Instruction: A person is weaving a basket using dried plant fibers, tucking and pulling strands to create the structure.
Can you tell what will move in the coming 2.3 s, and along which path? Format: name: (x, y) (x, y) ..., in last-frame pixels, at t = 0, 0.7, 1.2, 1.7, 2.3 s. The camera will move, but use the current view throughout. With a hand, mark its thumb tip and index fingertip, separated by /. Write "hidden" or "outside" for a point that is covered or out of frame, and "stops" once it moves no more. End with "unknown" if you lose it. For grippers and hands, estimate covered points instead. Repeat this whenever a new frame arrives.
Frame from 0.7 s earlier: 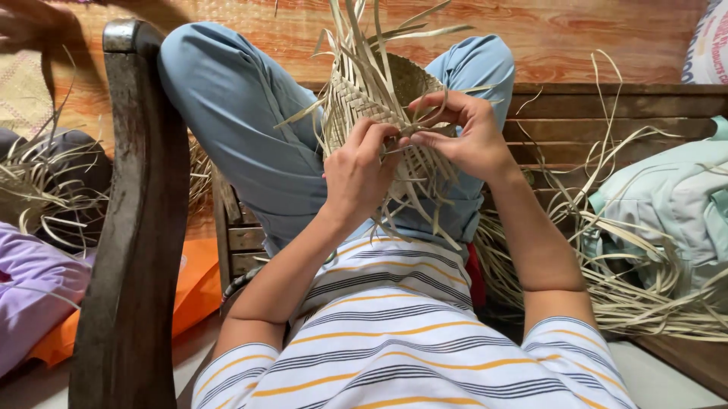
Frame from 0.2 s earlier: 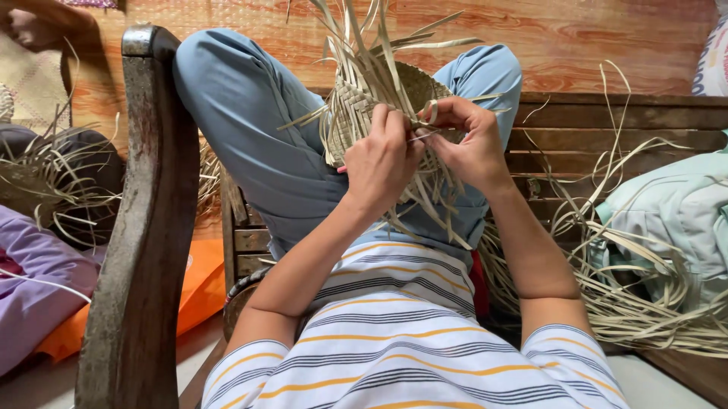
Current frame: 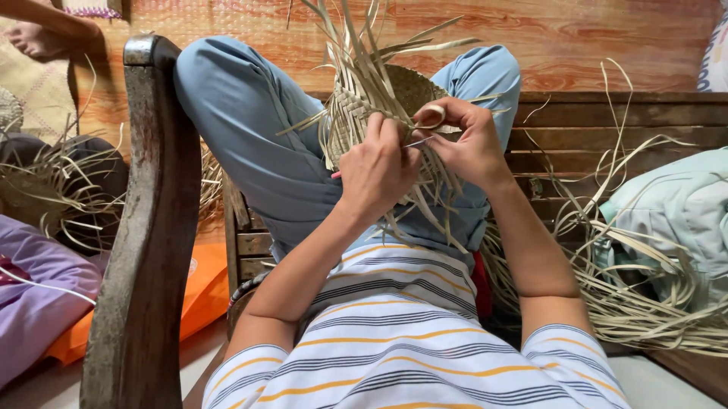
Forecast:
left hand: (410, 150)/(396, 143) (355, 187)/(342, 187) (339, 189)/(327, 191) (337, 189)/(330, 184) (349, 180)/(349, 196)
right hand: (413, 134)/(417, 117) (422, 127)/(418, 119) (419, 128)/(418, 118) (421, 132)/(418, 129) (408, 138)/(411, 139)

